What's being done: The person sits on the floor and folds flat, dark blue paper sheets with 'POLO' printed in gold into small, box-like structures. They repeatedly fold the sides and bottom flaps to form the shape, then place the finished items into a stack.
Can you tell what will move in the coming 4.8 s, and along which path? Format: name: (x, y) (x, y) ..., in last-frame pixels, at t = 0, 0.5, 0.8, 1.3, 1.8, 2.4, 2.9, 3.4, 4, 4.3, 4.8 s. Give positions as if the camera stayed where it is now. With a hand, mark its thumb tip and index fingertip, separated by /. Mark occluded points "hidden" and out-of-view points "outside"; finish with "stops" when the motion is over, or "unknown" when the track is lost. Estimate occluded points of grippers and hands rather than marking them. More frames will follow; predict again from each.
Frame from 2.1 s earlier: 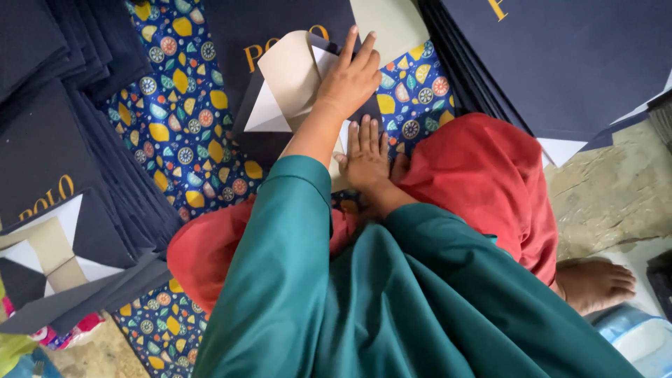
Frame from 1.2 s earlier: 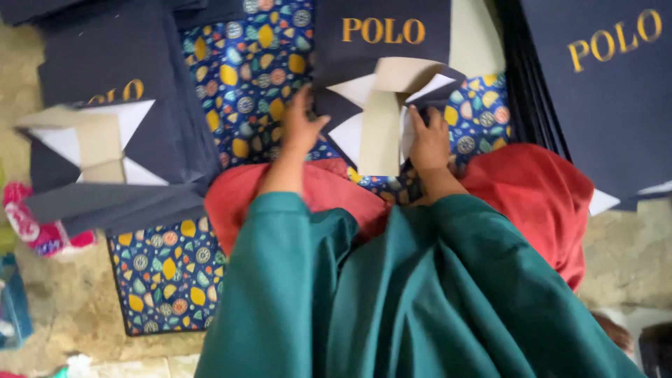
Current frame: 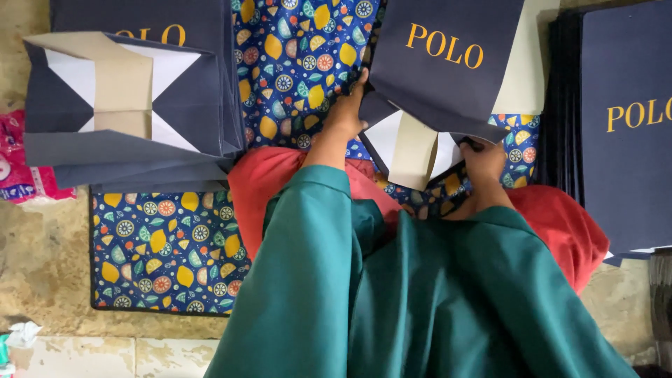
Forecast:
dark blue POLO paper bag: (436, 73) (435, 72) (437, 69) (431, 75) (424, 76) (429, 73) (436, 72) (435, 69) (449, 78) (452, 73) (434, 72)
left hand: (367, 123)/(364, 70) (366, 112)/(369, 54) (369, 107)/(375, 86) (372, 92)/(355, 88) (376, 97)/(351, 53) (380, 120)/(356, 62) (352, 111)/(335, 65) (349, 91)/(333, 75) (371, 106)/(365, 95) (368, 109)/(363, 91) (376, 110)/(350, 80)
right hand: (463, 144)/(471, 135) (475, 128)/(507, 124) (478, 127)/(485, 114) (467, 120)/(481, 128) (461, 118)/(477, 130) (456, 119)/(472, 124) (470, 114)/(481, 117) (471, 115)/(478, 115) (503, 122)/(508, 116) (499, 122)/(505, 114) (466, 131)/(472, 118)

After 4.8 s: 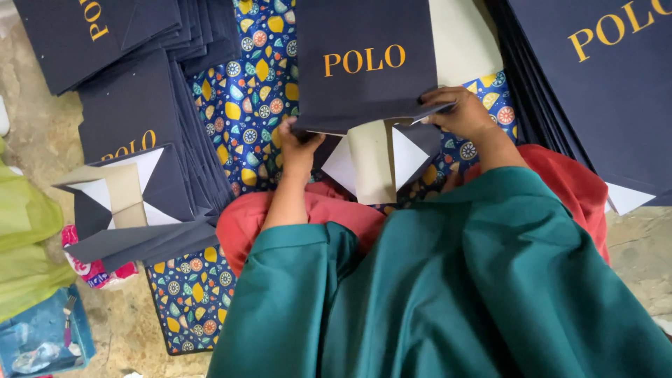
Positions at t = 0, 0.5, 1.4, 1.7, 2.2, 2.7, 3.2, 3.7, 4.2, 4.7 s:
dark blue POLO paper bag: (366, 80) (376, 85) (359, 92) (379, 116) (388, 151) (400, 155) (393, 156) (361, 173) (381, 170) (376, 173)
left hand: (328, 133)/(297, 115) (330, 138)/(329, 124) (345, 131)/(301, 106) (421, 170)/(398, 163) (435, 171)/(436, 157) (460, 157)/(460, 157) (459, 164)/(478, 161) (434, 162)/(443, 166) (452, 183)/(466, 165) (450, 207)/(453, 184)
right hand: (422, 121)/(422, 106) (426, 119)/(428, 108) (532, 72)/(573, 41) (456, 198)/(441, 155) (522, 199)/(511, 204) (522, 199)/(529, 164) (476, 189)/(491, 148) (492, 276)/(492, 217) (482, 206)/(463, 217) (495, 215)/(463, 232)

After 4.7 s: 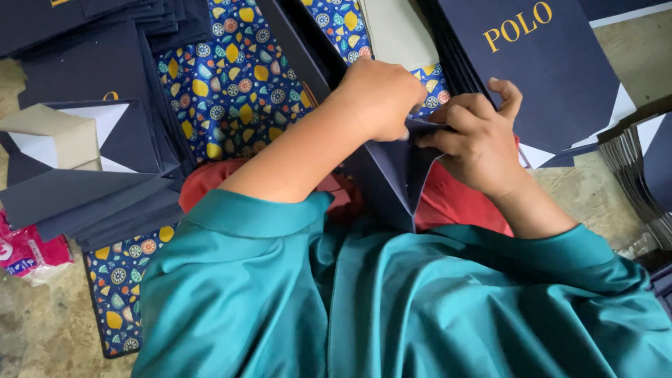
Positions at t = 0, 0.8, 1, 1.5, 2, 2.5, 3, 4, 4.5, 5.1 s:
dark blue POLO paper bag: (346, 100) (332, 108) (337, 103) (334, 104) (338, 106) (320, 118) (321, 113) (335, 94) (328, 81) (345, 75)
left hand: (407, 129)/(408, 111) (402, 123)/(393, 106) (415, 130)/(393, 121) (420, 121)/(401, 125) (384, 101)/(396, 98) (297, 112)/(291, 107) (286, 131)/(277, 136) (300, 153)/(310, 137) (288, 149)/(301, 121) (290, 141)/(312, 116)
right hand: (441, 125)/(418, 139) (425, 123)/(408, 134) (431, 125)/(418, 133) (432, 131)/(431, 141) (408, 127)/(443, 79) (301, 75)/(302, 56) (308, 169)/(303, 148) (404, 113)/(398, 108) (392, 102)/(386, 91) (409, 100)/(389, 97)

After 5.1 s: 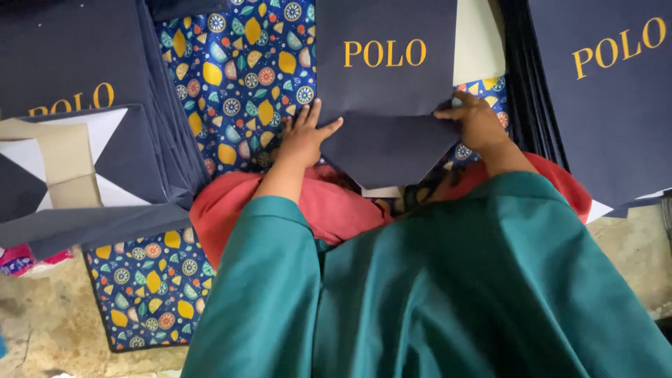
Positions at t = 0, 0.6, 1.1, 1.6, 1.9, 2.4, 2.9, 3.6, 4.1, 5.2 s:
dark blue POLO paper bag: (385, 76) (387, 77) (387, 80) (385, 75) (381, 72) (378, 69) (374, 63) (374, 65) (376, 68) (371, 104)
left hand: (311, 146)/(340, 119) (323, 155)/(345, 114) (335, 115)/(326, 110) (331, 96)/(313, 79) (323, 95)/(310, 82) (315, 95)/(308, 77) (375, 115)/(382, 88) (358, 105)/(375, 76) (277, 78)/(304, 74) (349, 188)/(344, 170)
right hand: (456, 116)/(434, 110) (456, 129)/(433, 120) (446, 116)/(456, 113) (437, 100)/(455, 105) (432, 101)/(456, 105) (410, 104)/(407, 76) (401, 103)/(432, 64) (458, 100)/(453, 73) (440, 103)/(459, 96) (402, 230)/(407, 176)

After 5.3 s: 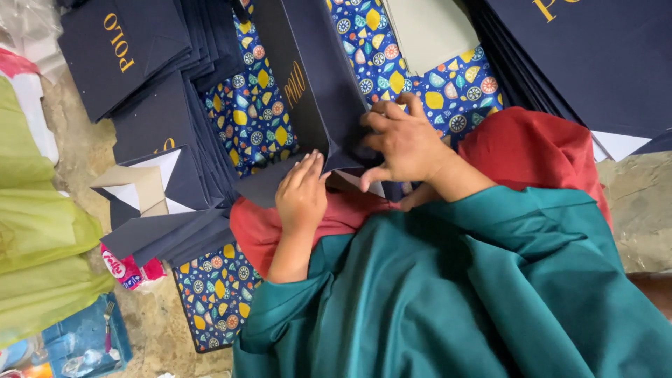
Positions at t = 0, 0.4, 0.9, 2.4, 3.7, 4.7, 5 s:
dark blue POLO paper bag: (317, 92) (315, 97) (308, 103) (323, 99) (317, 104) (337, 87) (358, 86)
left hand: (330, 168)/(320, 153) (336, 176)/(327, 160) (346, 166)/(311, 152) (322, 141)/(322, 163) (315, 148)/(317, 145) (370, 106)/(353, 92) (294, 111)/(290, 81)
right hand: (358, 191)/(368, 145) (342, 207)/(350, 154) (344, 171)/(347, 169) (356, 156)/(349, 157) (353, 156)/(352, 159) (383, 111)/(391, 97) (415, 90)/(433, 92)

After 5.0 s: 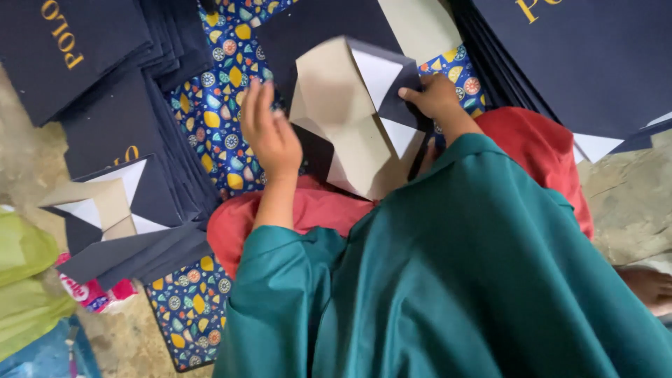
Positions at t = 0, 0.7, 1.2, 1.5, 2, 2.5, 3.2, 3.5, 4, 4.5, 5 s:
left hand: (278, 119)/(273, 87) (310, 131)/(294, 106) (349, 132)/(309, 106) (314, 133)/(288, 119) (317, 130)/(296, 116) (324, 130)/(318, 103) (332, 123)/(324, 110) (330, 113)/(326, 93) (343, 103)/(327, 77) (342, 103)/(328, 76) (361, 154)/(338, 123)
right hand: (401, 92)/(418, 93) (381, 104)/(370, 87) (375, 110)/(370, 85) (373, 102)/(372, 68) (382, 104)/(378, 62) (366, 107)/(364, 82) (375, 102)/(364, 89) (374, 90)/(364, 80) (361, 80)/(353, 58) (383, 123)/(376, 97) (385, 121)/(379, 93)

